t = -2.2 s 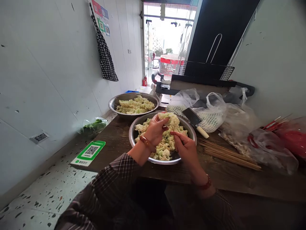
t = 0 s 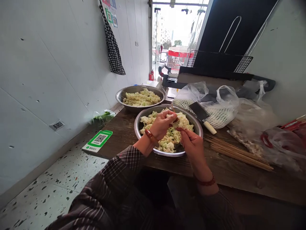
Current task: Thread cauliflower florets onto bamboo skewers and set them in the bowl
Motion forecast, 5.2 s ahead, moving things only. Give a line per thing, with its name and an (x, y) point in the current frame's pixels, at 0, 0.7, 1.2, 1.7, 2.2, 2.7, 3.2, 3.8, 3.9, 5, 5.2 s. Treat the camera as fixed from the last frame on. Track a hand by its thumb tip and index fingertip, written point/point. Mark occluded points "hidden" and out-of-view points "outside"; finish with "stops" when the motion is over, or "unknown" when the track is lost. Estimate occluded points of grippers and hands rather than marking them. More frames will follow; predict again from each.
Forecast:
bamboo skewer with cauliflower: (181, 124) (189, 121) (190, 117) (189, 118) (186, 118) (182, 118) (185, 120) (188, 118) (188, 117) (179, 118) (172, 121)
long-stemmed cauliflower floret: (178, 118) (186, 114) (186, 113) (186, 113) (186, 113) (184, 114) (185, 114) (185, 113) (185, 113) hidden hidden
pale green cauliflower floret: hidden hidden hidden hidden hidden hidden hidden hidden (171, 117) (155, 105) (158, 107)
left hand: (180, 114)/(175, 116) (174, 108)/(173, 109) (170, 122)/(172, 124) (173, 121)/(172, 123) (174, 109)/(170, 111) (170, 114)/(169, 115) (167, 131)/(166, 130) (169, 118)/(168, 119) (171, 114)/(168, 114) (157, 98)/(157, 101) (154, 98)/(158, 101)
right hand: (181, 130)/(175, 129) (189, 127)/(183, 126) (189, 128)/(183, 126) (189, 128)/(183, 126) (188, 128)/(183, 126) (187, 128)/(183, 126) (188, 128)/(182, 127) (188, 128)/(183, 126) (188, 128)/(182, 126) (186, 125)/(183, 128) (179, 128)/(176, 129)

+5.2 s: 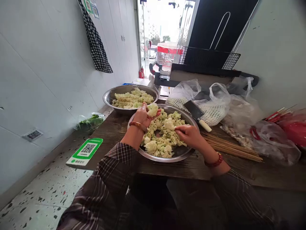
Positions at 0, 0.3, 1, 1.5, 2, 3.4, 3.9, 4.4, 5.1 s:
bamboo skewer with cauliflower: (170, 126) (171, 127) (179, 132) stops
cleaver with cream handle: (197, 114) (197, 114) (193, 113) (213, 104) (162, 118) (163, 120) (178, 114) (183, 115) (180, 115)
pale green cauliflower floret: (153, 110) (156, 110) (161, 110) (163, 109) (154, 118) (160, 120) (159, 120) (162, 116) (163, 115)
left hand: (147, 101)/(151, 103) (154, 107)/(153, 105) (165, 109)/(160, 108) (169, 112)/(168, 111) (164, 120)/(164, 119) (162, 123)/(160, 125) (163, 121)/(162, 120) (166, 121)/(162, 110) (167, 118)/(167, 110)
right hand: (177, 131)/(173, 132) (177, 131)/(175, 132) (199, 125)/(199, 116) (194, 115)/(194, 112) (167, 125)/(166, 108) (164, 123)/(160, 117) (173, 114)/(170, 120) (176, 116)/(170, 116) (173, 119)/(167, 118)

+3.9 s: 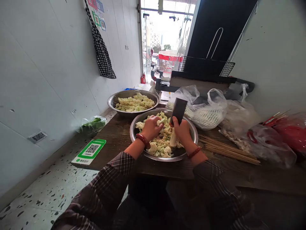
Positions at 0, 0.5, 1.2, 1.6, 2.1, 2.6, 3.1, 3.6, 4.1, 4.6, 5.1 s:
cleaver with cream handle: (177, 117) (182, 117) (180, 117) (179, 118) (174, 119) (171, 121) (172, 120) (170, 120) (170, 117) (172, 117) (167, 121)
left hand: (163, 123)/(162, 122) (166, 123)/(163, 113) (167, 120)/(167, 113) (165, 119)/(163, 116) (164, 118)/(163, 115) (163, 118)/(165, 114) (165, 119)/(166, 116) (166, 121)/(168, 119) (167, 121)/(167, 121) (169, 123)/(168, 123) (169, 124)/(167, 118)
right hand: (173, 117)/(170, 123) (176, 119)/(170, 119) (173, 121)/(167, 121) (173, 121)/(169, 124) (170, 124)/(170, 130) (169, 126)/(168, 125) (169, 125)/(167, 124) (168, 126)/(168, 127) (168, 124)/(169, 126) (169, 123)/(170, 125) (166, 126)/(167, 128)

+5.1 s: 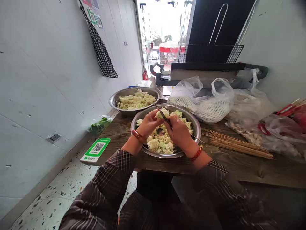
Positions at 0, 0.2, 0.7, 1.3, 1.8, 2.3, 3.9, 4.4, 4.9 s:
cleaver with cream handle: (165, 118) (166, 122) (162, 121) (163, 119) (163, 118) (162, 116) (183, 111) stops
pale green cauliflower floret: (162, 114) (163, 115) (160, 114) (159, 116) (160, 115) (158, 117) (160, 117) (156, 120) (167, 112)
left hand: (168, 120)/(166, 114) (168, 121)/(164, 114) (167, 116)/(162, 116) (167, 117)/(163, 115) (168, 118)/(163, 117) (169, 118)/(164, 117) (163, 120)/(162, 116) (155, 106)/(158, 113) (168, 118)/(167, 108)
right hand: (165, 122)/(167, 124) (165, 124)/(165, 122) (165, 123)/(162, 118) (166, 123)/(163, 118) (165, 124)/(164, 120) (165, 121)/(165, 121) (179, 112)/(178, 117) (183, 111)/(184, 112) unknown

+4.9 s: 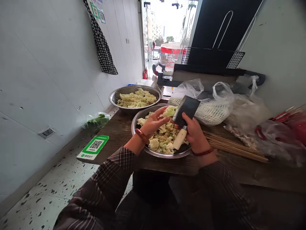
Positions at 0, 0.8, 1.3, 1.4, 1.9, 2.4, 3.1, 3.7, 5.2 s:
bamboo skewer with cauliflower: (183, 140) (183, 140) (183, 140) (183, 140) (183, 140) (183, 140) (183, 140) (183, 140) (165, 127)
cleaver with cream handle: (185, 113) (186, 113) (188, 113) (187, 114) (192, 110) (227, 109) (214, 139) (211, 149) (211, 149)
pale green cauliflower floret: (169, 112) (164, 117) (168, 115) (168, 116) (163, 115) (162, 114) (162, 115) (161, 113) (156, 109)
left hand: (170, 118)/(169, 108) (163, 110)/(165, 115) (171, 118)/(168, 114) (171, 120)/(170, 114) (164, 114)/(160, 114) (163, 113)/(158, 113) (162, 114)/(158, 114) (161, 114)/(158, 114) (154, 109)/(148, 111)

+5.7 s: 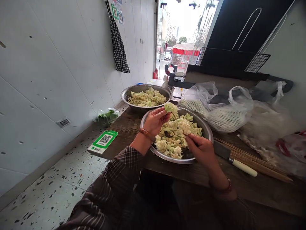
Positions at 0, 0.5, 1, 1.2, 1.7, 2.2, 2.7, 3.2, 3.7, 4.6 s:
pale green cauliflower floret: (171, 111) (172, 110) (171, 112) (172, 113) (172, 115) (173, 116) (173, 117) (173, 116) (175, 119) (174, 120)
left hand: (168, 110)/(165, 109) (170, 111)/(167, 110) (168, 113)/(166, 113) (168, 114)/(167, 114) (169, 116)/(167, 117) (172, 116)/(168, 118) (173, 117)/(169, 119) (174, 118)/(170, 120) (174, 116)/(172, 121) (174, 116)/(170, 119)
right hand: (186, 138)/(183, 142) (190, 139)/(192, 148) (190, 140)/(189, 145) (190, 140)/(189, 145) (191, 141)/(193, 148) (191, 141)/(191, 146) (190, 141)/(192, 148) (189, 140)/(193, 149) (189, 138)/(186, 140) (189, 139)/(185, 144)

